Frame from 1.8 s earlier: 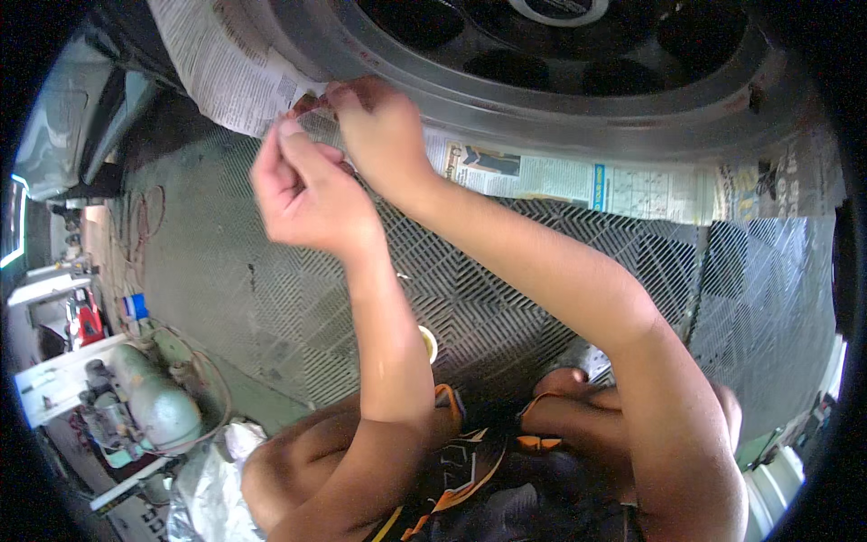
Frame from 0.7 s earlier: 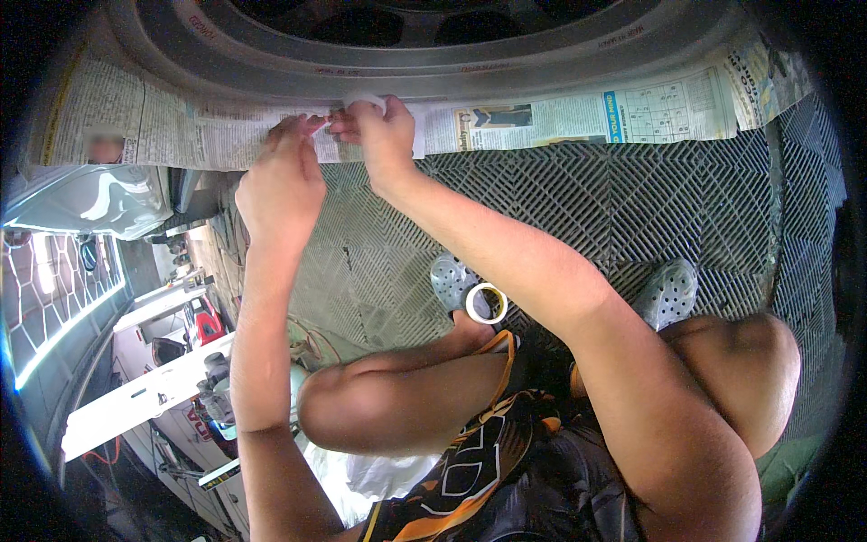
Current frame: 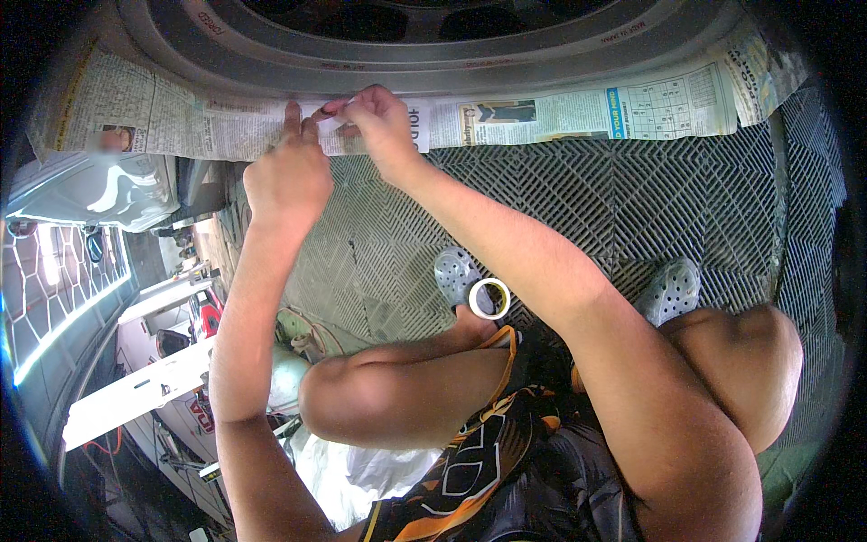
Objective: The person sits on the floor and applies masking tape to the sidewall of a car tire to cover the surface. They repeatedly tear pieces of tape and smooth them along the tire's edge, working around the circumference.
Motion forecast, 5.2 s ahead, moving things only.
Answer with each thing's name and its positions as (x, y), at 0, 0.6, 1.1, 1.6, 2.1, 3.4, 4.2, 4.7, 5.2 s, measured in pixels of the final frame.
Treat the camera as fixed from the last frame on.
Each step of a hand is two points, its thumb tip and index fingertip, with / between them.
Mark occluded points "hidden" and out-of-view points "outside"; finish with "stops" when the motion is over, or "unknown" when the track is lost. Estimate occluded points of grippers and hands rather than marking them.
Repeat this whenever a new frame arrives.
strip of masking tape: (324, 121) (311, 123) (300, 115) (296, 112) (296, 111) (287, 112) stops
left hand: (311, 148)/(305, 116) (317, 128)/(297, 125) (277, 108)/(271, 98) (265, 122)/(280, 103) (267, 124)/(271, 115) (264, 121)/(262, 114) (261, 95)/(256, 92) stops
right hand: (341, 107)/(346, 104) (327, 115)/(333, 111) (325, 111)/(331, 106) (313, 105)/(313, 102) (313, 105)/(318, 102) (305, 103)/(303, 102) (317, 101)/(312, 101) stops

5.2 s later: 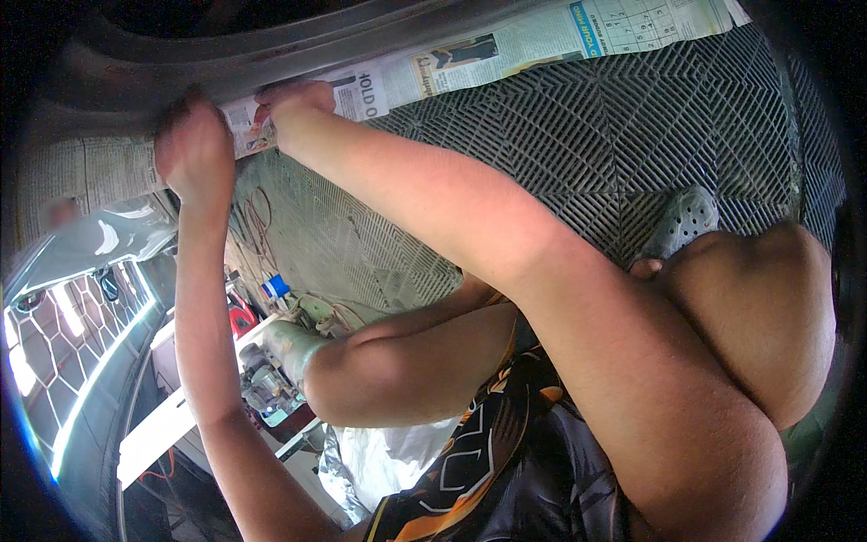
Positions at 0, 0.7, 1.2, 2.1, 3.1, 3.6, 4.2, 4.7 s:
strip of masking tape: (240, 112) (229, 108) (217, 116) (213, 124) hidden hidden hidden hidden
left hand: (211, 104)/(201, 97) (206, 98)/(197, 85) (192, 117)/(181, 125) (191, 112)/(174, 128) (230, 182)/(234, 204) (332, 196)/(327, 208) (369, 228)/(356, 238) (462, 263)/(468, 250)
right hand: (263, 90)/(265, 95) (245, 117)/(240, 96) (239, 131)/(227, 100) (235, 137)/(218, 106) (235, 133)/(217, 104) (275, 109)/(275, 84) (247, 123)/(237, 97) (254, 116)/(244, 95)

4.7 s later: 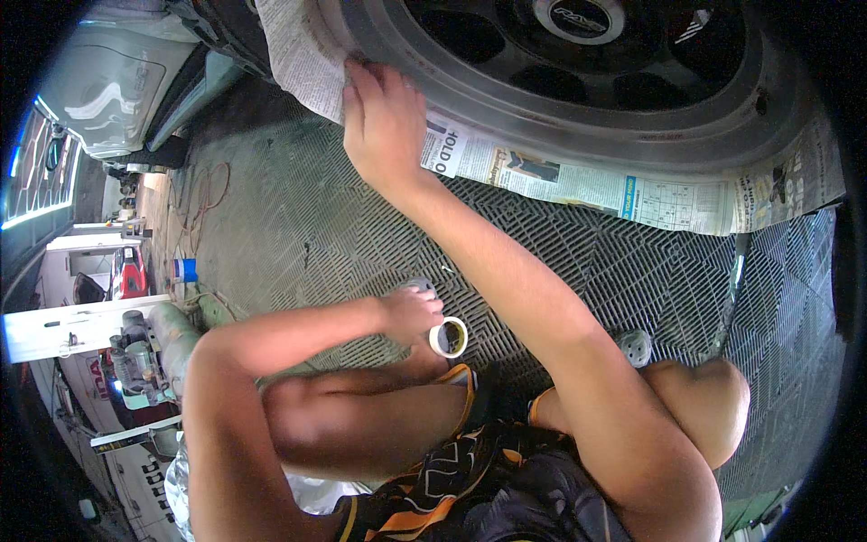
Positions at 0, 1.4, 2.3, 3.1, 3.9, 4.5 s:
roll of masking tape: (448, 337) (485, 322) (465, 246) (445, 78) (439, 89) (455, 77)
left hand: (416, 335)/(424, 326) (467, 340)/(467, 335) (453, 261)/(462, 252) (423, 107)/(439, 89) (439, 117)/(448, 96) (440, 105)/(451, 81)
right hand: (353, 96)/(356, 71) (361, 93)/(356, 55) (394, 69)/(378, 48) (471, 77)/(452, 47) (450, 85)/(449, 71) (462, 84)/(457, 65)

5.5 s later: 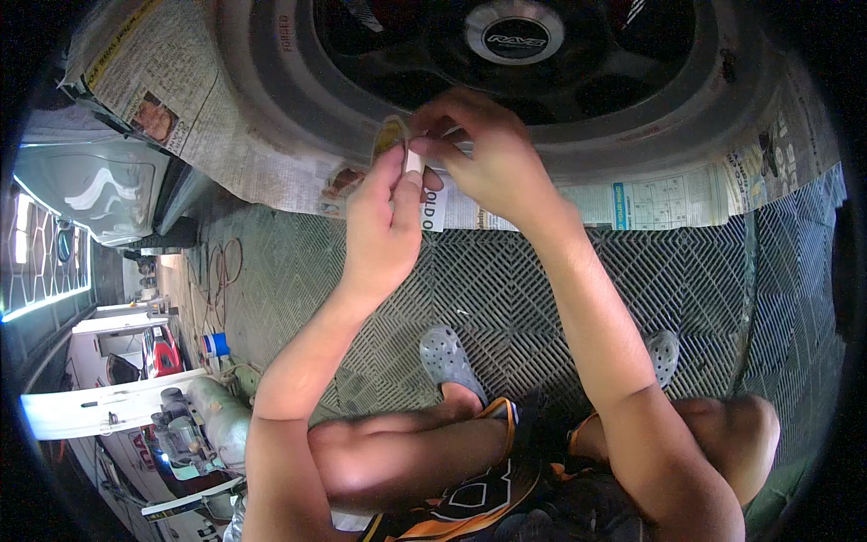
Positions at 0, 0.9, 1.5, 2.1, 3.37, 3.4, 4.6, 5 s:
roll of masking tape: (400, 146) (411, 164) (408, 159) (402, 153) (413, 221) (413, 222) (477, 365) (474, 370)
strip of masking tape: hidden hidden hidden hidden (431, 166) (431, 166) (393, 192) (383, 160)
left hand: (414, 172)/(426, 154) (416, 182)/(429, 170) (414, 179)/(420, 155) (414, 177)/(413, 150) (415, 198)/(435, 217) (415, 200)/(435, 219) (470, 385)/(467, 379) (479, 375)/(476, 366)
right hand: (425, 146)/(426, 131) (432, 163)/(437, 145) (422, 135)/(418, 121) (429, 141)/(430, 123) (431, 141)/(443, 130) (432, 142)/(443, 132) (429, 151)/(427, 132) (406, 133)/(402, 114)

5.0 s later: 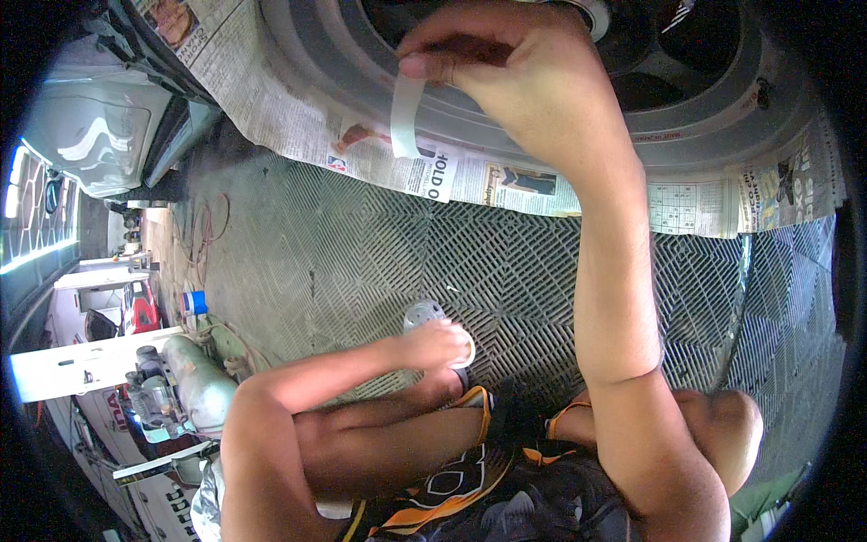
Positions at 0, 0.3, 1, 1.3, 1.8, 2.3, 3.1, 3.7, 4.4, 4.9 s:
strip of masking tape: (405, 114) (382, 82) (381, 61) (320, 54) (268, 60) (293, 53) (276, 59) (273, 68) (268, 69) (270, 59)
left hand: (463, 354)/(461, 345) (368, 99)/(345, 85) (370, 91)/(359, 93) (329, 76)/(320, 90) (282, 81)/(279, 93) (301, 84)/(311, 94) (301, 83)/(292, 85) (298, 76)/(291, 94) (292, 81)/(288, 91) (291, 77)/(290, 83)
right hand: (435, 89)/(433, 69) (403, 47)/(397, 30) (393, 39)/(382, 19) (329, 24)/(311, 11) (281, 43)/(244, 39) (304, 48)/(273, 37) (280, 37)/(261, 26) (278, 59)/(254, 45) (278, 63)/(253, 49) (290, 56)/(266, 43)

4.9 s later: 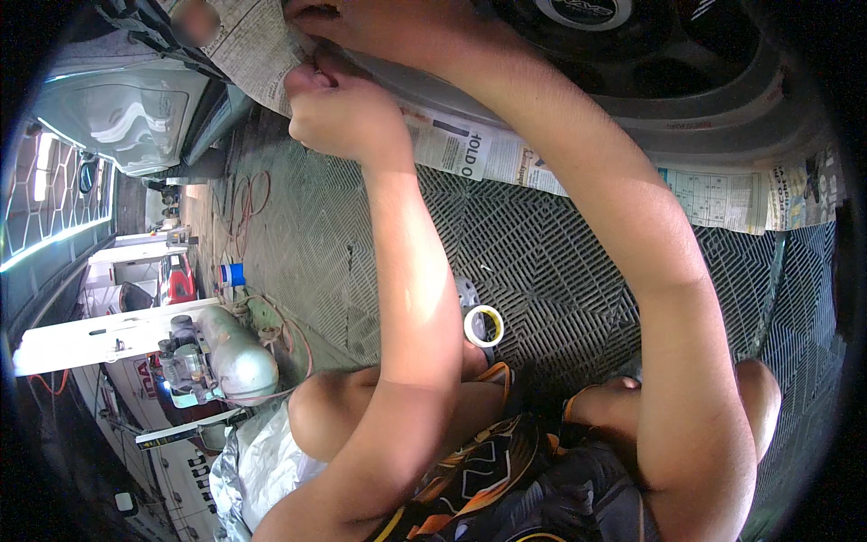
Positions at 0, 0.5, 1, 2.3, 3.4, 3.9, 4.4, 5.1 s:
strip of masking tape: (301, 46) (304, 49) (301, 49) (300, 47) (298, 47) (299, 44) (313, 38) (367, 106)
left hand: (322, 62)/(322, 67) (321, 67)/(325, 74) (320, 64)/(326, 75) (319, 71)/(318, 74) (315, 59)/(325, 70) (318, 57)/(325, 72) (327, 54)/(338, 70) (370, 119)/(353, 134)
right hand: (319, 43)/(295, 31) (316, 42)/(294, 28) (311, 38)/(291, 24) (308, 48)/(288, 28) (312, 36)/(294, 16) (314, 46)/(296, 23) (340, 45)/(323, 23) (377, 79)/(370, 65)

